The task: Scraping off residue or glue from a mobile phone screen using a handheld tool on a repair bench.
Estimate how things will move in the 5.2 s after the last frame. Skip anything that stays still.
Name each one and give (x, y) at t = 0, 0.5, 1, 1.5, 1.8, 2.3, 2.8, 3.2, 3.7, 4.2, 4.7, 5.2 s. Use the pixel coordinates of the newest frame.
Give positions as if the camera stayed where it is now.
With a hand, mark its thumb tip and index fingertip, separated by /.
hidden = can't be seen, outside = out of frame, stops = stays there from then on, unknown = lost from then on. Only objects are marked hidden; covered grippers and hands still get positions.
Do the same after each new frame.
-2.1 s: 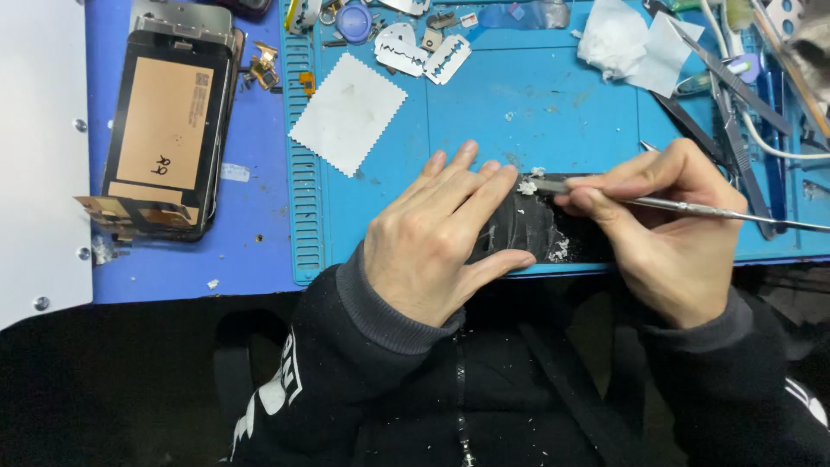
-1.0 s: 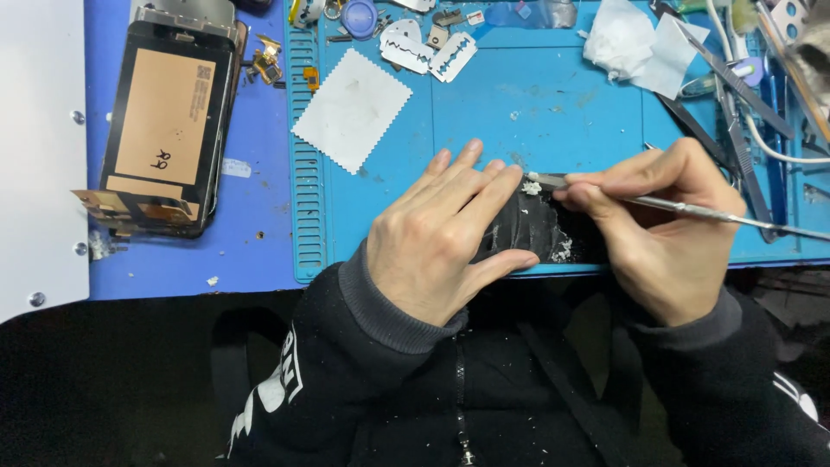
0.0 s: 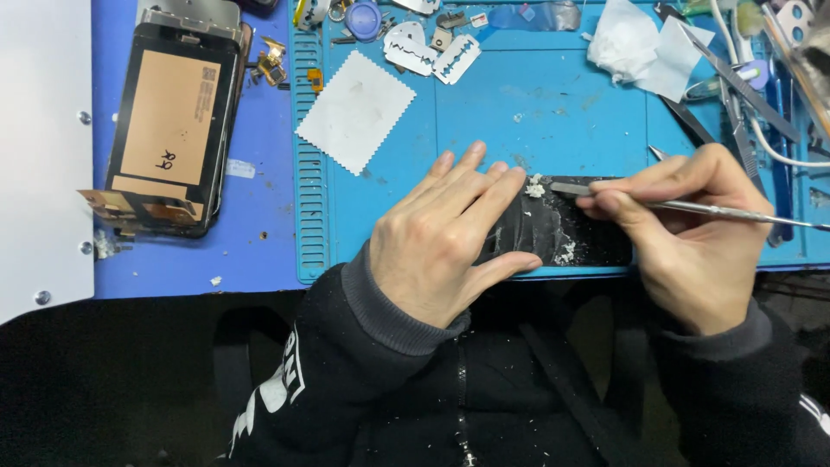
metal scraper tool: (691, 208) (690, 205) (691, 204) (699, 191) (681, 181) (678, 181) (683, 183) (675, 184) (679, 184) stops
right hand: (613, 188)/(650, 204) (599, 183)/(638, 197) (592, 182)/(637, 193) (641, 169)/(687, 164) (606, 173)/(653, 167) (589, 171)/(633, 168) (614, 169)/(657, 178) (597, 171)/(645, 169) (610, 168)/(652, 178) (603, 174)/(649, 174) (597, 170)/(640, 170) (599, 169)/(645, 170)

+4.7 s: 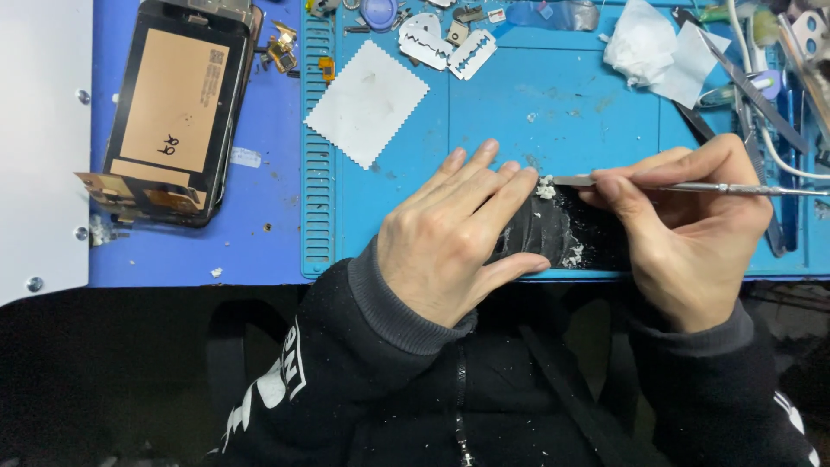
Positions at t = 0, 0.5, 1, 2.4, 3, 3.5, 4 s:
right hand: (610, 172)/(654, 173) (611, 171)/(659, 173) (620, 171)/(668, 173) (620, 177)/(671, 183) (613, 175)/(661, 178) (621, 173)/(671, 182) (614, 174)/(660, 179)

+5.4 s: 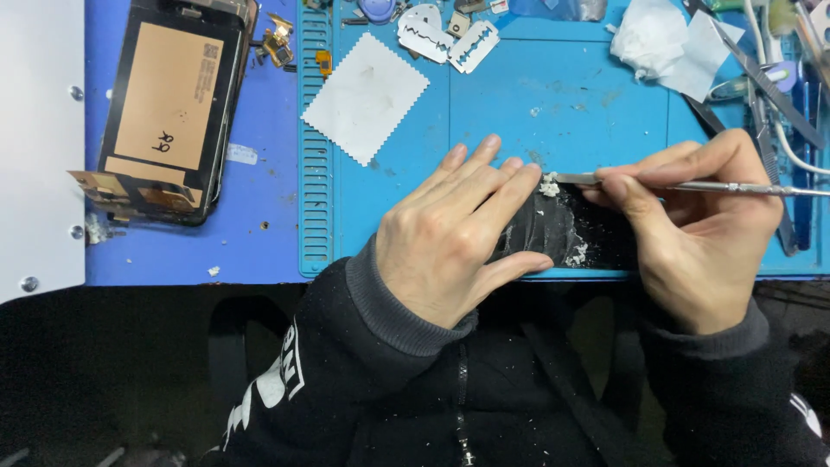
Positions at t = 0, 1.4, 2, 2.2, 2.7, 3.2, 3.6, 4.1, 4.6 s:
metal scraper tool: (691, 185) (695, 190) (696, 191) (694, 189) (694, 193) (701, 197) (695, 192) (696, 200) (695, 203)
right hand: (617, 170)/(664, 168) (608, 174)/(653, 174) (616, 174)/(663, 176) (605, 170)/(655, 172) (618, 173)/(666, 181) (621, 174)/(667, 179) (610, 173)/(662, 175) (619, 177)/(663, 183) (610, 181)/(652, 185)

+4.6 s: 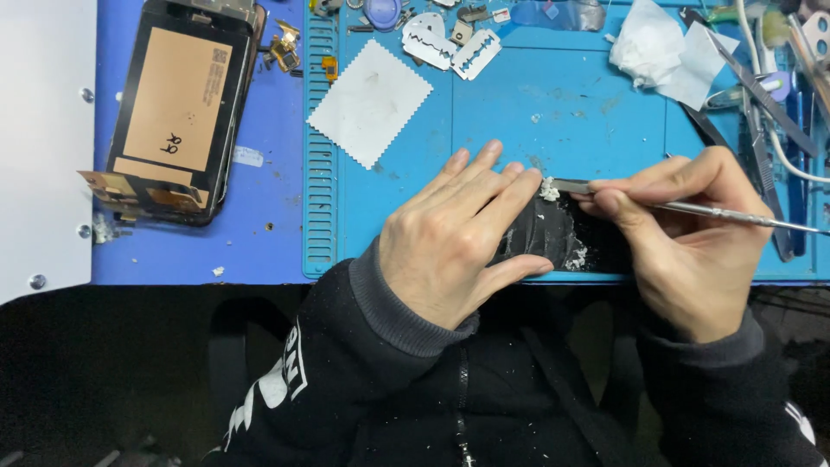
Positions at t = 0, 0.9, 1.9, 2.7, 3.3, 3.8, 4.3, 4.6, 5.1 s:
right hand: (608, 187)/(649, 192) (613, 188)/(655, 196) (608, 183)/(653, 192) (602, 186)/(644, 196) (609, 191)/(646, 209) (604, 185)/(645, 193) (598, 184)/(638, 193) (593, 184)/(635, 195) (597, 191)/(635, 207)

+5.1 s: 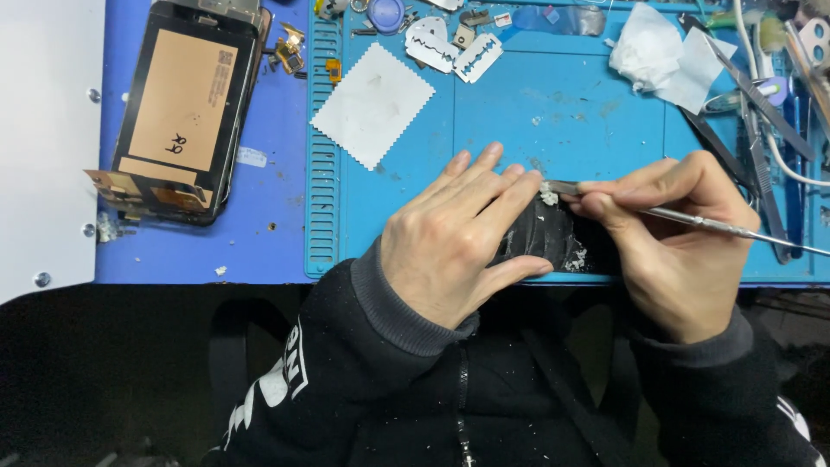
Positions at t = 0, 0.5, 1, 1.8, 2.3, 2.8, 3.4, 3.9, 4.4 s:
metal scraper tool: (685, 219) (692, 216) (736, 217) (576, 183) (636, 120) (799, 236) (739, 356) (713, 386) outside
left hand: (543, 272)/(534, 174) (545, 273)/(533, 174) (554, 282)/(533, 119) (555, 281)/(502, 93) (561, 285)/(514, 98) (561, 279)/(552, 123) (525, 266)/(538, 152) (453, 227)/(476, 128) (402, 222)/(394, 146)
right hand: (596, 194)/(634, 210) (610, 194)/(650, 210) (722, 188)/(714, 205) (555, 197)/(549, 178) (624, 145)/(638, 130) (756, 262)/(779, 232) (705, 367)/(709, 376) (696, 377)/(690, 392) outside

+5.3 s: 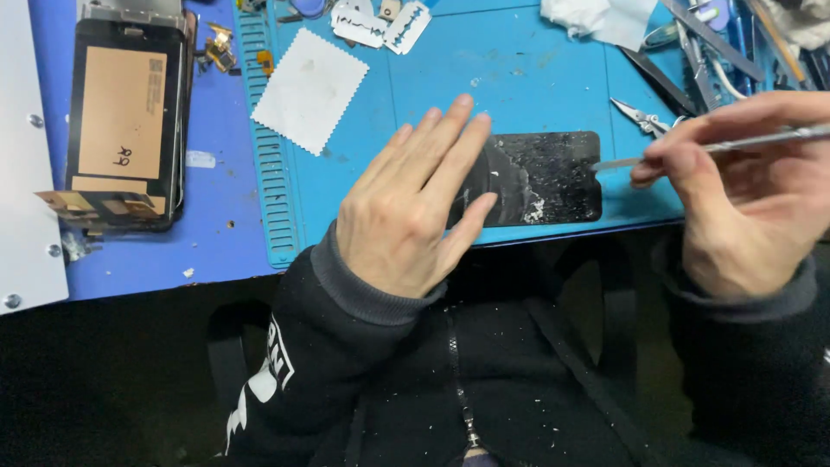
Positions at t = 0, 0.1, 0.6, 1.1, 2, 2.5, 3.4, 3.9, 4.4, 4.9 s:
metal scraper tool: (720, 147) (706, 129) outside (753, 117) (652, 173) (643, 173) (644, 178) (653, 184) (656, 185) (643, 197)
black phone screen: (508, 180) (512, 180) (517, 183) (501, 167) (487, 164) stops
left hand: (487, 203)/(473, 106) (501, 209)/(479, 127) (506, 249)/(509, 139) (483, 223)/(464, 133) (453, 215)/(455, 133) (445, 204)/(470, 165) (474, 200)/(472, 165) (470, 202)/(472, 147) stops
right hand: (659, 175)/(653, 153) (650, 129)/(674, 110) (751, 108)/(749, 105) (684, 116)/(692, 95) (599, 169)/(632, 164) (590, 171)/(627, 168) (574, 170)/(614, 171) (579, 176)/(617, 171) (588, 187)/(629, 183) (575, 191)/(617, 192)

